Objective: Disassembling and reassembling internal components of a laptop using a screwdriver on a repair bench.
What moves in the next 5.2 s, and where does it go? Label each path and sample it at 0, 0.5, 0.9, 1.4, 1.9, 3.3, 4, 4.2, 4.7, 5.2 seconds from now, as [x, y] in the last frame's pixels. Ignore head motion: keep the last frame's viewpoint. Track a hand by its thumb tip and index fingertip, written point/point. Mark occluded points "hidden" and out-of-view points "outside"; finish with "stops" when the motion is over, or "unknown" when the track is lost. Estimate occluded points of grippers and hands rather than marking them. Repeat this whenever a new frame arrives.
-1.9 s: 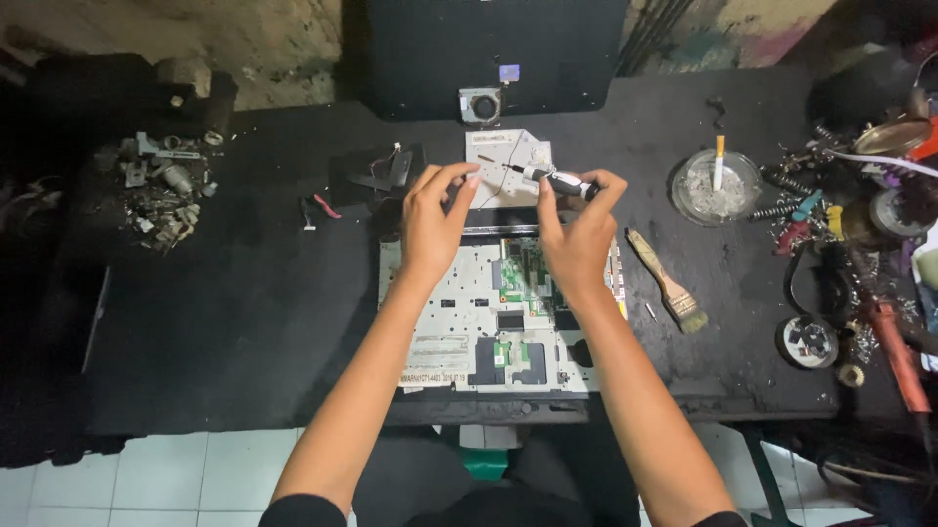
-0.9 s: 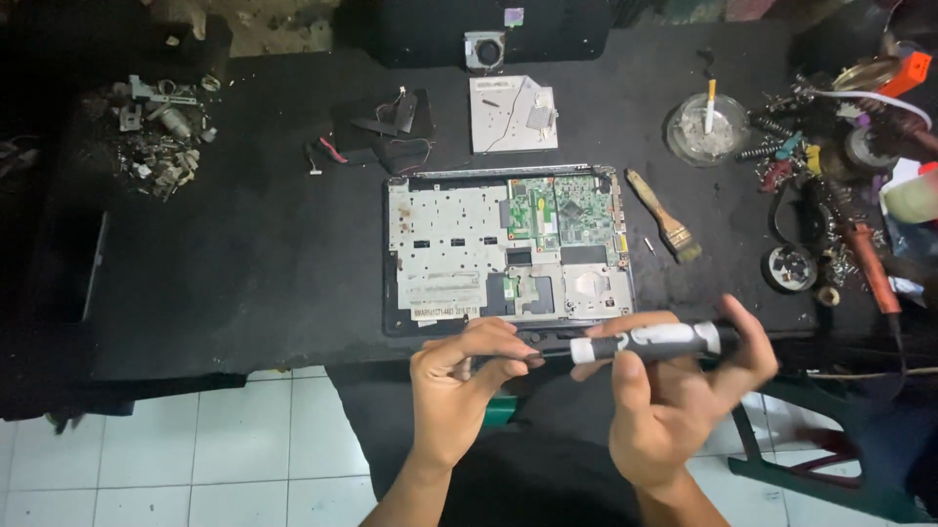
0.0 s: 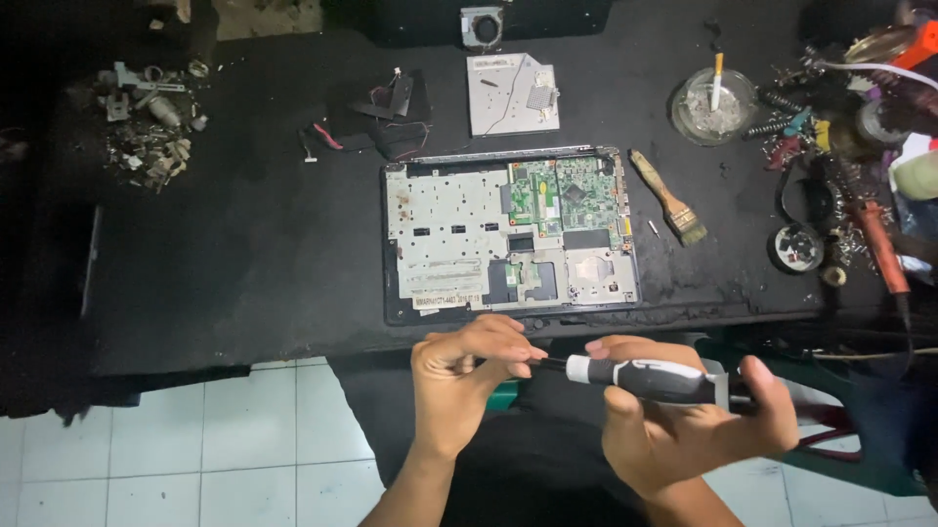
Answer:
black and white screwdriver: [652, 379] [668, 283] [576, 110] [549, 122] [534, 136] stops
left hand: [527, 362]/[525, 358] [533, 311]/[527, 258] [562, 243]/[549, 197] [561, 237]/[539, 220] [559, 237]/[541, 212] [557, 239]/[539, 216] [556, 239]/[536, 224] [559, 238]/[543, 213] stops
right hand: [609, 385]/[735, 376] [631, 280]/[759, 251] [553, 119]/[611, 69] [534, 138]/[568, 81] [518, 153]/[537, 100] [521, 153]/[546, 102] [513, 154]/[540, 99] [519, 153]/[542, 96] [517, 157]/[542, 102] [516, 161]/[537, 105]

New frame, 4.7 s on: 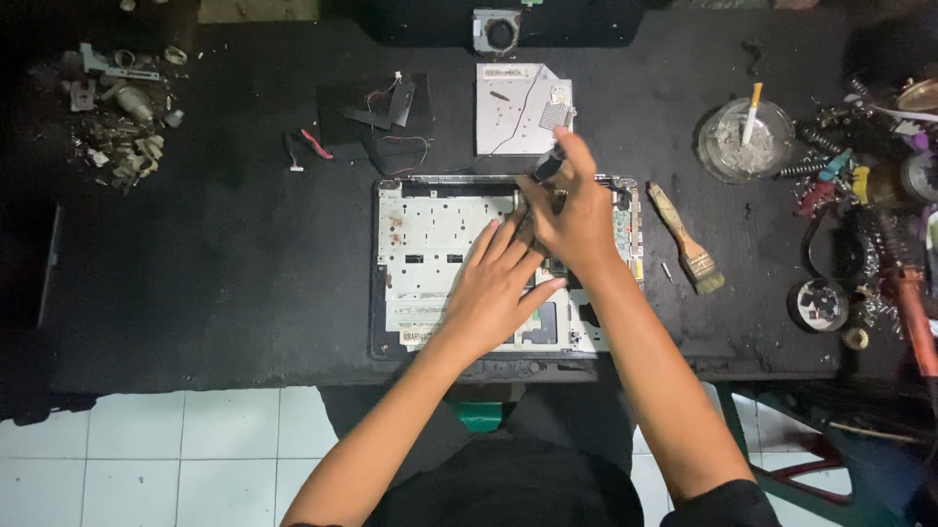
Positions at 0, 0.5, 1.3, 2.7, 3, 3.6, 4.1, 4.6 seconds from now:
black and white screwdriver: [547, 165] [545, 167] [570, 163] [577, 138] [563, 120] [604, 134] [694, 354] [789, 459]
left hand: [563, 283]/[547, 249] [564, 282]/[549, 245] [566, 284]/[543, 256] [564, 281]/[547, 250] [559, 282]/[554, 237] [561, 281]/[556, 237] [601, 367]/[597, 323] [594, 400]/[590, 389]
right hand: [526, 184]/[559, 132] [525, 190]/[553, 135] [539, 159]/[608, 112] [562, 139]/[573, 119] [545, 126]/[555, 111] [583, 136]/[588, 120] [720, 365]/[687, 339] [761, 439]/[890, 429]

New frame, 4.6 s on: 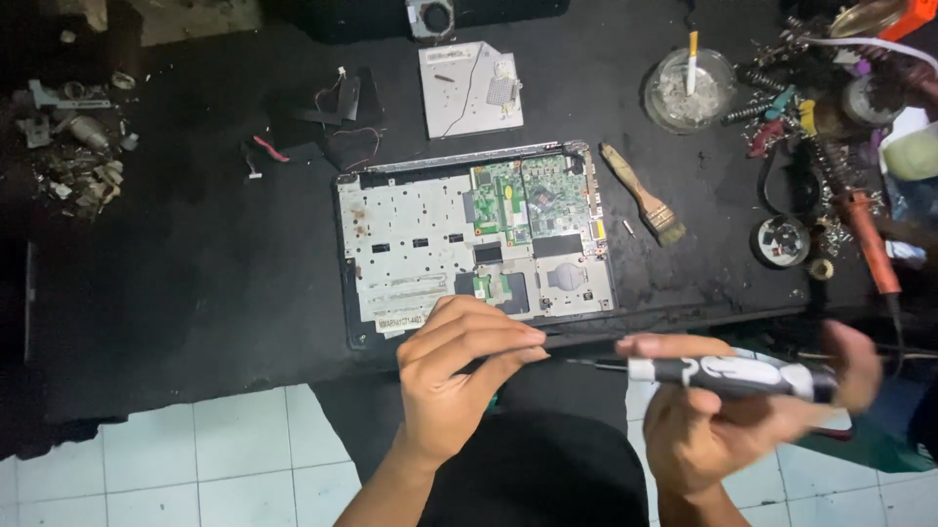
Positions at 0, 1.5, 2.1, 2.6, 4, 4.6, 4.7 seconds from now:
black and white screwdriver: [721, 375] [683, 404] [732, 182] [642, 104] [622, 121] [624, 112] [621, 113]
left hand: [543, 349]/[537, 338] [546, 351]/[544, 340] [570, 278]/[566, 224] [599, 249]/[594, 184] [598, 243]/[591, 185] [597, 242]/[586, 194] [596, 243]/[587, 192]
right hand: [695, 361]/[806, 331] [625, 420]/[738, 394] [696, 158]/[832, 156] [620, 111]/[667, 68] [584, 137]/[642, 93] [600, 128]/[646, 79] [600, 129]/[643, 82]

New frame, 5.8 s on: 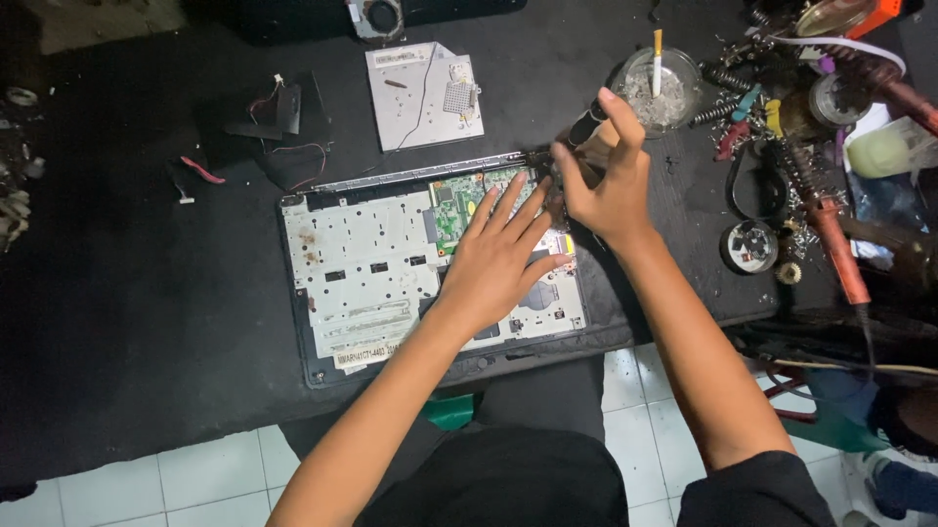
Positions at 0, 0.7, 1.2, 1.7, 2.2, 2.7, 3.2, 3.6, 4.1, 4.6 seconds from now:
black and white screwdriver: [583, 127] [610, 89] [671, 182] [621, 265] [620, 251] [611, 243] [648, 239] [615, 252] [609, 235] [601, 141]
left hand: [568, 261]/[548, 214] [565, 261]/[551, 205] [536, 218]/[544, 201] [544, 222]/[536, 164] [541, 222]/[546, 169] [540, 219]/[538, 172] [536, 227]/[529, 213] [536, 227]/[529, 214] [536, 227]/[526, 215] [533, 228]/[518, 216]
right hand: [560, 144]/[602, 98] [577, 103]/[583, 89] [636, 169]/[647, 156] [586, 273]/[596, 255] [584, 272]/[590, 244] [586, 278]/[588, 241] [620, 242]/[630, 224] [588, 268]/[595, 248] [591, 267]/[585, 230] [550, 162]/[582, 146]

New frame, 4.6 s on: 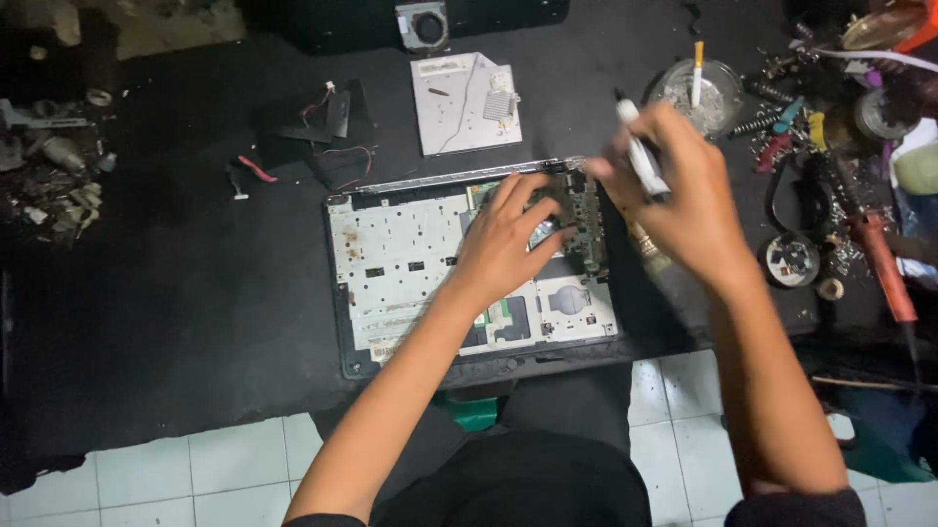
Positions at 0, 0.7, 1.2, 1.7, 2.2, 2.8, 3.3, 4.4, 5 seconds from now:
black and white screwdriver: [640, 149] [481, 62] [648, 134] [636, 132] stops
left hand: [568, 233]/[553, 221] [565, 240]/[539, 228] [580, 234]/[577, 173] [580, 234]/[567, 173] stops
right hand: [589, 169]/[621, 154] [484, 82]/[467, 46] [608, 133]/[614, 129] [598, 141]/[604, 143] [596, 143]/[605, 134] [597, 142]/[606, 137] [589, 148]/[603, 142] [594, 147]/[605, 148] [596, 144]/[605, 148]

